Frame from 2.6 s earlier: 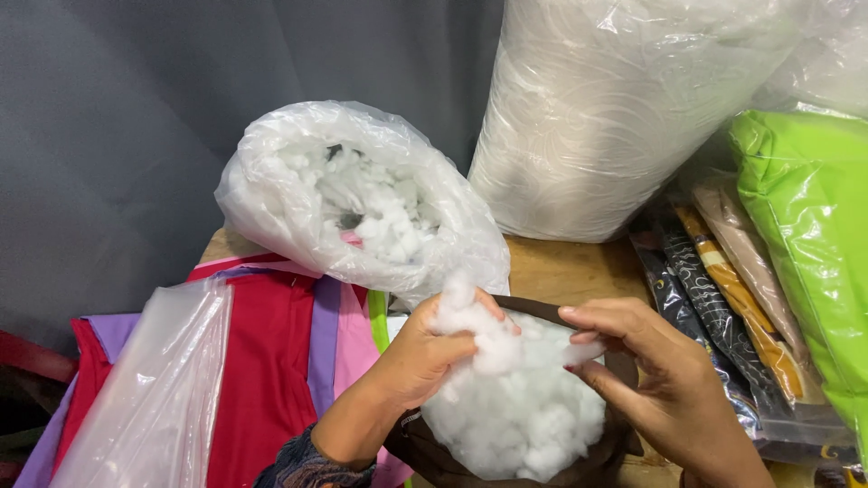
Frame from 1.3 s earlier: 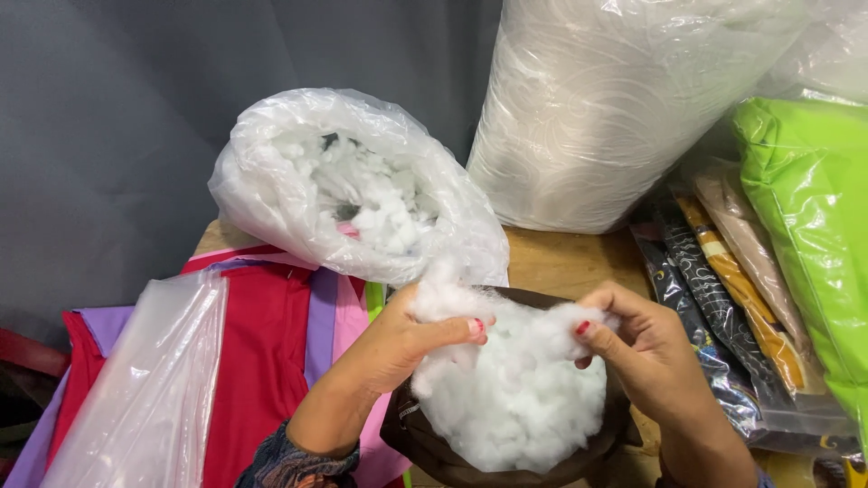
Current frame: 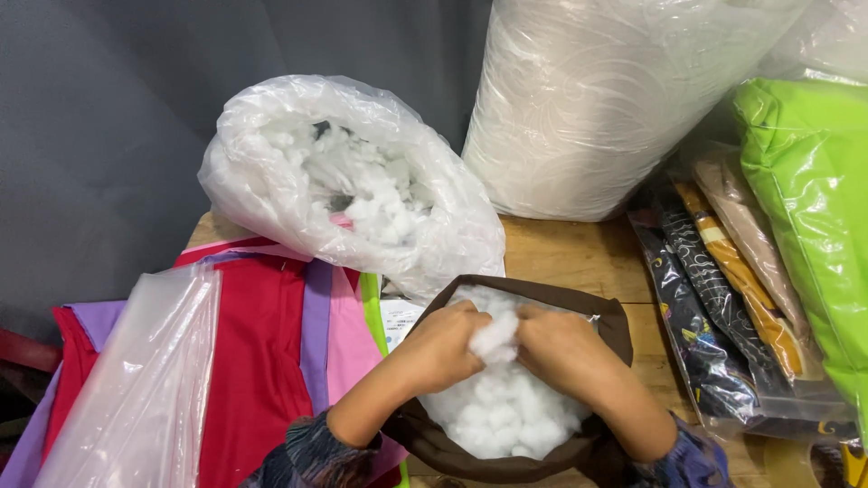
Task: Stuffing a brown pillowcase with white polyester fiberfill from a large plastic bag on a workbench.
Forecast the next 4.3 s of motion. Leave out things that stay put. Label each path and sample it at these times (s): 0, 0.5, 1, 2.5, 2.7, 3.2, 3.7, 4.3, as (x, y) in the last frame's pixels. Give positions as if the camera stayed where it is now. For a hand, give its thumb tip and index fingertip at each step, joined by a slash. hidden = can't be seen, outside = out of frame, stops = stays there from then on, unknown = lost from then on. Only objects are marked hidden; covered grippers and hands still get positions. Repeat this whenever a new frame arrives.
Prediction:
clump of white fiberfill: (495, 335) (468, 308) (467, 313) (418, 270) (451, 282) (481, 307) stops
left hand: (479, 361)/(484, 347) (477, 342)/(488, 299) (490, 359)/(487, 323) (450, 276)/(451, 258) (461, 301)/(465, 267) (485, 334)/(494, 297) (482, 306)/(487, 288) (493, 329)/(494, 288)
right hand: (517, 347)/(523, 343) (547, 349)/(528, 306) (558, 312)/(564, 313) (529, 339)/(502, 338) (509, 361)/(503, 351) (514, 335)/(504, 284) (539, 313)/(538, 313) (531, 311)/(537, 312)

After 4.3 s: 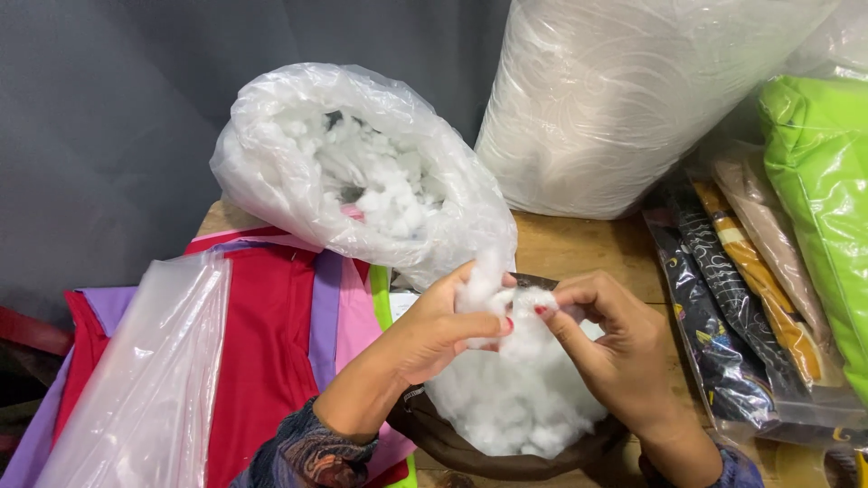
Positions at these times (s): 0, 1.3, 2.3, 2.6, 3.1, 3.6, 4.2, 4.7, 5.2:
clump of white fiberfill: (495, 298) (478, 296) (470, 277) (484, 286) (507, 313) (454, 282) (478, 296) (523, 317) (529, 324)
left hand: (507, 325)/(508, 283) (507, 334)/(501, 304) (473, 289)/(477, 273) (492, 301)/(489, 280) (516, 339)/(516, 313) (477, 298)/(478, 262) (474, 313)/(480, 272) (519, 328)/(525, 307) (506, 323)/(504, 319)
right hand: (547, 308)/(554, 309) (554, 348)/(540, 328) (485, 391)/(490, 362) (506, 382)/(482, 325) (543, 328)/(535, 296) (557, 333)/(543, 311) (518, 372)/(505, 315) (530, 348)/(535, 296) (565, 334)/(556, 324)

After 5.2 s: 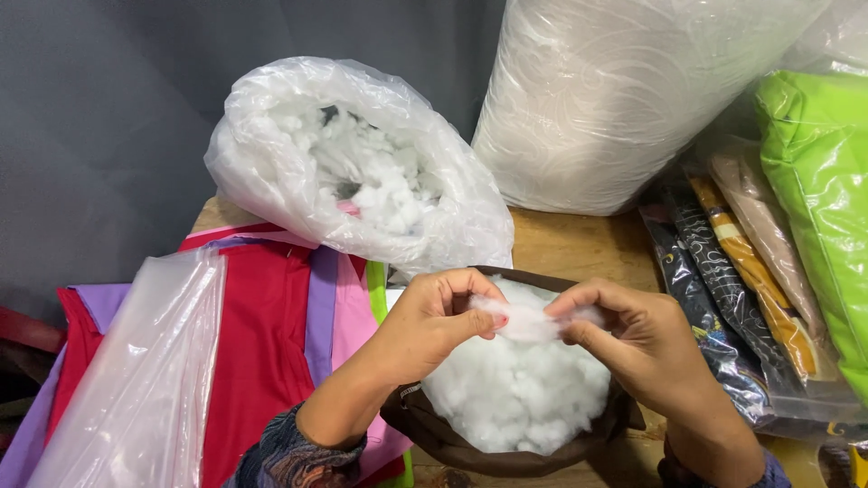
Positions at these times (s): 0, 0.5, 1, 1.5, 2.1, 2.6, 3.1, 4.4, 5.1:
brown pillowcase: (513, 373) (513, 373) (519, 377) (516, 375) (518, 390) (515, 381) (516, 379) stops
clump of white fiberfill: (526, 320) (428, 256) hidden hidden hidden hidden hidden hidden hidden
left hand: (504, 318)/(501, 314) (425, 256)/(415, 253) (485, 373)/(490, 345) (489, 418)/(488, 360) (534, 369)/(517, 306) (505, 451)/(508, 344) (526, 439)/(512, 352) (514, 391)/(516, 343) (504, 363)/(498, 322)
right hand: (562, 329)/(553, 320) (646, 307)/(645, 294) (523, 422)/(513, 346) (526, 377)/(536, 316) (521, 312)/(515, 272) (506, 441)/(512, 342) (534, 402)/(522, 327) (525, 369)/(525, 323) (516, 346)/(511, 320)

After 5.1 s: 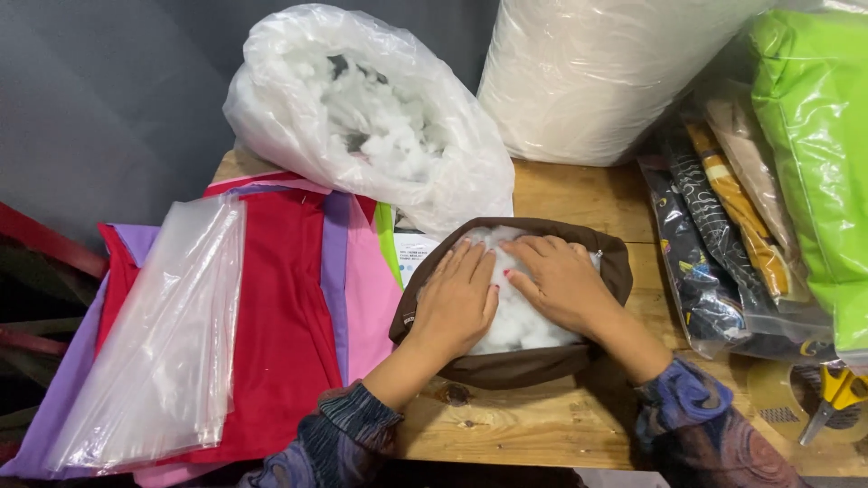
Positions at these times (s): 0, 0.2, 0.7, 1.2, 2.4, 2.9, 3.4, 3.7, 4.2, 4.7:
clump of white fiberfill: hidden hidden hidden hidden (386, 127) (393, 92) (456, 140) (506, 215) (495, 225) (488, 240)
left hand: (495, 286)/(492, 252) (515, 320)/(499, 252) (481, 360)/(488, 275) (512, 326)/(506, 270) (385, 164)/(380, 145) (378, 96)/(376, 75) (405, 131)/(432, 138) (485, 185)/(511, 177) (503, 212)/(488, 222) (492, 217)/(484, 209)
right hand: (507, 272)/(504, 252) (513, 318)/(508, 255) (547, 343)/(509, 270) (511, 325)/(511, 270) (400, 169)/(386, 121) (400, 94)/(398, 87) (471, 110)/(470, 96) (523, 237)/(500, 218) (506, 269)/(489, 235) (500, 244)/(487, 208)

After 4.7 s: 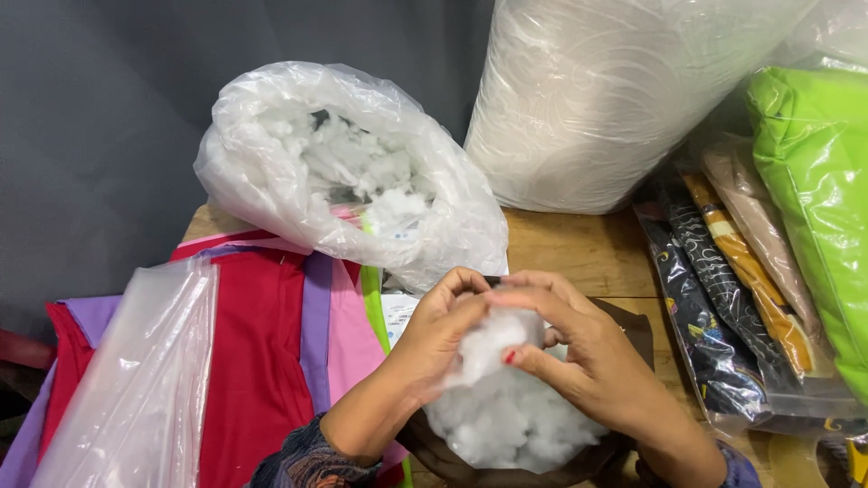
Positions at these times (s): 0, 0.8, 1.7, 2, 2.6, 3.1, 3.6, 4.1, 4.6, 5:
clump of white fiberfill: (491, 339) (456, 315) (466, 313) (460, 313) (444, 312) (442, 324) (466, 338) (460, 321) (433, 308) (454, 322)
left hand: (493, 306)/(484, 296) (479, 299)/(483, 300) (491, 321)/(477, 334) (488, 322)/(500, 309) (467, 303)/(474, 286) (451, 322)/(483, 290) (456, 346)/(494, 310) (463, 326)/(457, 306) (437, 305)/(429, 291) (465, 321)/(457, 308)
right hand: (506, 352)/(489, 306) (578, 309)/(564, 272) (700, 334)/(697, 277) (550, 360)/(520, 316) (533, 331)/(534, 320) (516, 376)/(504, 326) (534, 337)/(538, 323) (632, 307)/(638, 298) (613, 315)/(613, 302) (485, 347)/(494, 356)

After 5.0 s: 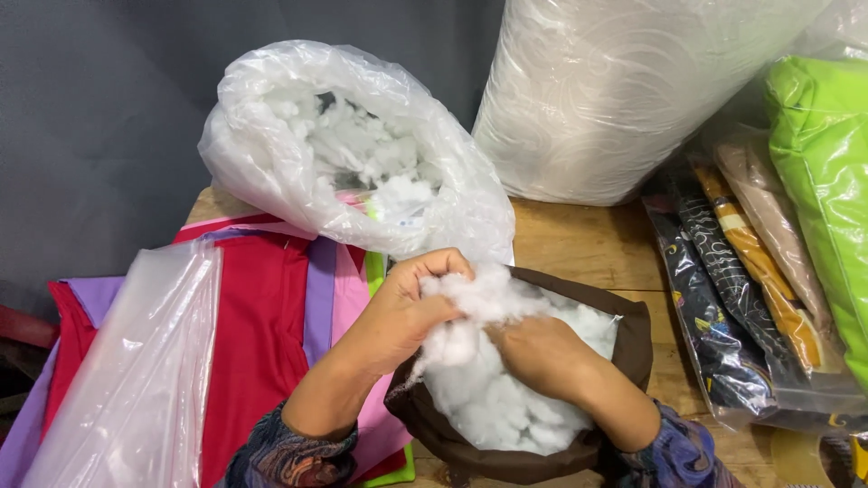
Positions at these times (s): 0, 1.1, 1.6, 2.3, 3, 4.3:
clump of white fiberfill: (461, 309) (447, 320) (462, 334) (483, 320) stops
left hand: (473, 309)/(465, 295) (461, 294)/(477, 262) (482, 307)/(496, 280) (495, 285)/(506, 283) (506, 346)/(523, 283) (499, 348)/(497, 295)
right hand: (489, 337)/(497, 346) (588, 314)/(584, 302) (517, 366)/(506, 366) (520, 347)/(502, 325) (529, 337)/(515, 322) (519, 365)/(507, 311)

